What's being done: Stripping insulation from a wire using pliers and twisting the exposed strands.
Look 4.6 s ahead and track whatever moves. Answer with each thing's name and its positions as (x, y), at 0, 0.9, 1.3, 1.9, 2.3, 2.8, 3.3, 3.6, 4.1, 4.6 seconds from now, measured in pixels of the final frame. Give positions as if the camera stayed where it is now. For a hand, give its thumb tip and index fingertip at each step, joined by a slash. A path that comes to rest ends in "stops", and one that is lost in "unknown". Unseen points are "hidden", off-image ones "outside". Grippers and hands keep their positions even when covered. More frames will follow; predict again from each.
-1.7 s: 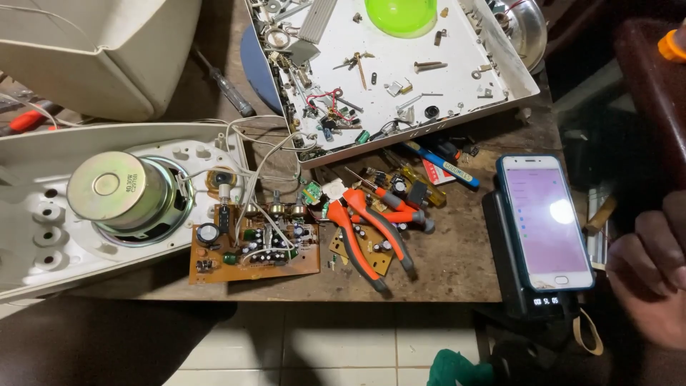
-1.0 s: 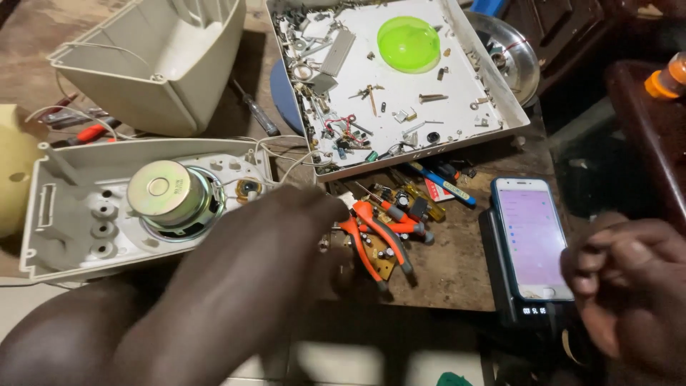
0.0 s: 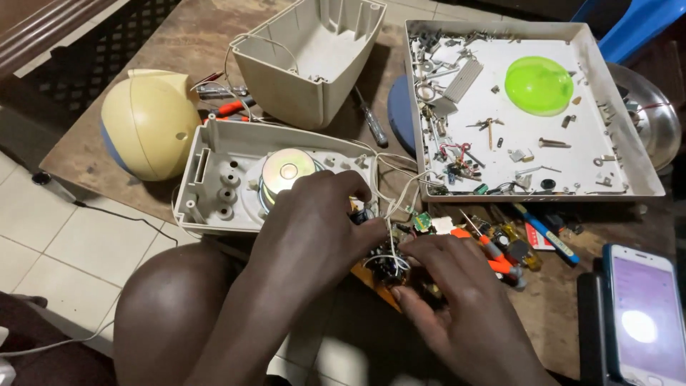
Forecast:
brown amplifier circuit board with white wires: (383, 261) (516, 206) (403, 210) (356, 193) (353, 190) (359, 194) stops
small green circuit module: (421, 222) (421, 222) (431, 228) (447, 237) (459, 245) (500, 269) (521, 257) (480, 202) (473, 184) (495, 201)
left hand: (376, 222)/(360, 205) (440, 182)/(432, 171) (390, 166)/(407, 152) (354, 155)/(340, 139) (362, 146)/(332, 119) (376, 157)/(360, 137) (526, 255)/(523, 237) (496, 211)/(489, 200) (482, 198)/(480, 174) (499, 218)/(500, 188)
right hand: (400, 290)/(401, 247) (527, 254)/(528, 219) (442, 287)/(459, 226) (424, 235)/(422, 209) (460, 261)/(456, 226) (503, 286)/(519, 251) (515, 274)/(559, 232) (528, 255)/(528, 251) (494, 250)/(492, 232) (525, 236)/(528, 227)

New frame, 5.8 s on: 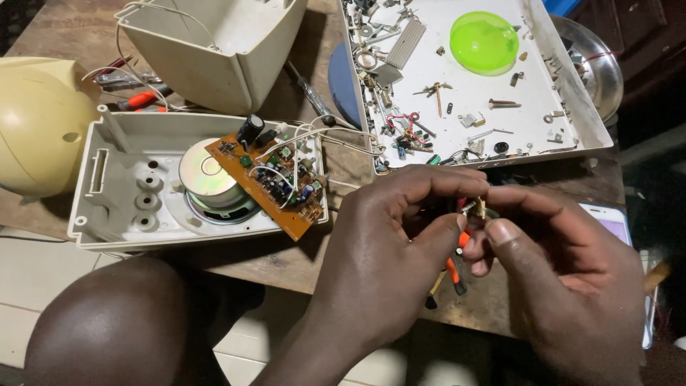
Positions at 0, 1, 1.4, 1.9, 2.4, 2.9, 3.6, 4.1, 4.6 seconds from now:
small green circuit module: (469, 206) (477, 227) (478, 222) (480, 216) (481, 211) (481, 254) (490, 244) hidden hidden
small metal plug with wire stub: (481, 208) (487, 226) (486, 224) (485, 222) (490, 230) (488, 226) (486, 221) (494, 221) (465, 218)
left hand: (459, 218)/(482, 189) (456, 233)/(498, 211) (481, 228)/(497, 216) (477, 227)/(488, 209) (479, 239)/(486, 237) (458, 263)/(490, 244) (473, 252)/(490, 237) (410, 217)/(428, 198) (456, 221)/(458, 214)
right hand: (497, 229)/(487, 202) (493, 236)/(483, 219) (485, 234)/(484, 220) (483, 235)/(487, 224) (497, 239)/(486, 222) (489, 251)/(490, 231) (487, 240)/(492, 226) (499, 230)/(504, 214) (468, 231)/(482, 219)

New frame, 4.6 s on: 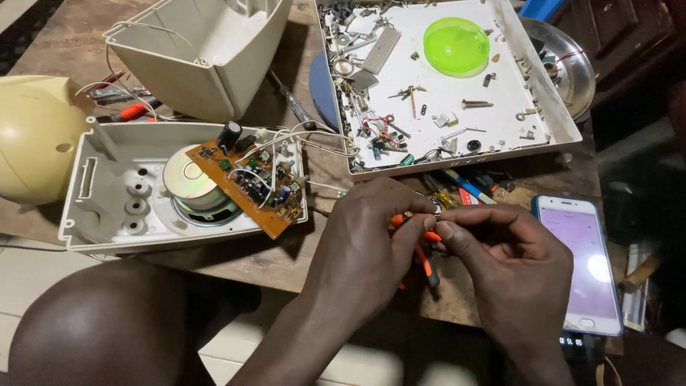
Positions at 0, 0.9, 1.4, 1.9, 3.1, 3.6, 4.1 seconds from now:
small metal plug with wire stub: (436, 214) (389, 179) (370, 164) (366, 161) (372, 163) (369, 161) (380, 169)
left hand: (426, 217)/(428, 210) (381, 170)/(385, 174) (361, 156)/(360, 147) (365, 165)/(366, 155) (371, 166)/(376, 156) (364, 163)/(374, 154) (372, 170)/(387, 161)
right hand: (441, 227)/(453, 215) (434, 233)/(434, 228) unknown

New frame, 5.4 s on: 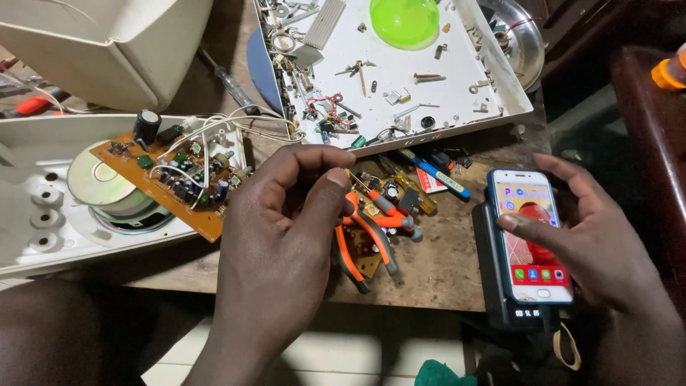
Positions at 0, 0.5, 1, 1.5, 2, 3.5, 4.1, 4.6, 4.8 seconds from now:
orange and grey pliers: (359, 234) (359, 234) (359, 234) (359, 234) (359, 234) (411, 248) (391, 251) (413, 247) (410, 249)
small metal plug with wire stub: (347, 172) (355, 175) (364, 179) (361, 178) (343, 160) (285, 130) (342, 160) (363, 179) (365, 182)
left hand: (340, 172)/(354, 164) (346, 176)/(364, 172) (354, 181)/(371, 176) (354, 179)/(370, 172) (338, 165)/(344, 142) (281, 143)/(282, 121) (333, 167)/(339, 147) (358, 186)/(361, 171) (364, 190)/(365, 175)
right hand: (510, 222)/(531, 161) (522, 190)/(535, 166) (509, 186)/(525, 166) (518, 211)/(535, 154) (549, 177)/(563, 150) (411, 275)/(393, 271) (402, 284)/(373, 289) (400, 264)/(409, 261) (397, 262)/(402, 243)

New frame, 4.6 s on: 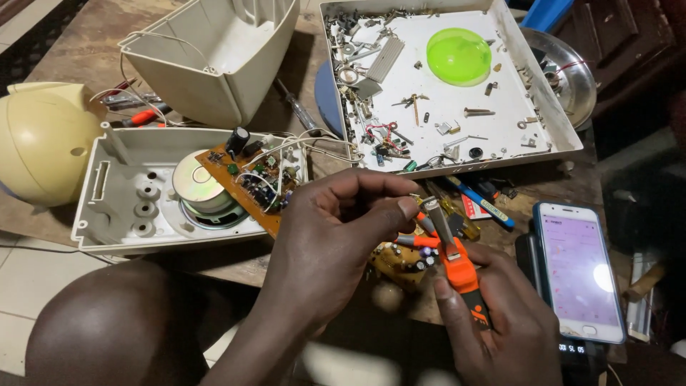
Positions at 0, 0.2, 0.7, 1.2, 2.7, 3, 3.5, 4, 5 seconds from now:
orange and grey pliers: (459, 268) (456, 270) (449, 269) (449, 275) (431, 293) (437, 296) (445, 294) (460, 306) (468, 259)
small metal plug with wire stub: (420, 200) (421, 204) (409, 213) (416, 210) (409, 210) (407, 217) (410, 218) (424, 218) (384, 189)
left hand: (415, 207)/(418, 193) (420, 210)/(421, 197) (399, 221)/(409, 215) (410, 215)/(412, 210) (402, 208)/(412, 203) (403, 214)/(413, 211) (403, 214)/(416, 213) (417, 218)/(428, 210) (378, 190)/(388, 181)
right hand: (445, 283)/(453, 281) (442, 281)/(447, 264) (443, 280)/(452, 261) (432, 284)/(437, 257) (439, 310)/(385, 326) (444, 310)/(401, 343) (453, 311)/(422, 345) (460, 315)/(425, 332) (434, 280)/(428, 259)

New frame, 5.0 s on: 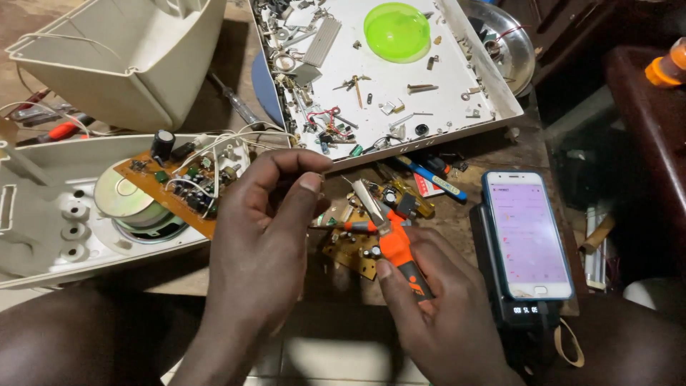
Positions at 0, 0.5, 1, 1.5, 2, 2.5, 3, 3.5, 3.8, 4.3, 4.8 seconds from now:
orange and grey pliers: (393, 241) (336, 266) (327, 278) (320, 276) (317, 279) (320, 283) stops
small metal plug with wire stub: (323, 177) (302, 177) (300, 183) (294, 182) (296, 184) (301, 186) (305, 187) stops
left hand: (316, 179)/(327, 169) (301, 184)/(298, 174) (297, 187)/(294, 179) (292, 187)/(290, 174) (292, 193)/(291, 176) (294, 195)/(299, 179) (298, 193)/(303, 179) stops
right hand: (385, 264)/(381, 243) (327, 347)/(352, 271) (566, 269)/(562, 202) (565, 279)/(557, 193) (561, 270)/(550, 192) (556, 263)/(547, 191) (557, 243)/(547, 193) (556, 238)/(549, 192) (558, 249)/(548, 192) (559, 238)/(549, 190) (558, 263)/(557, 174)

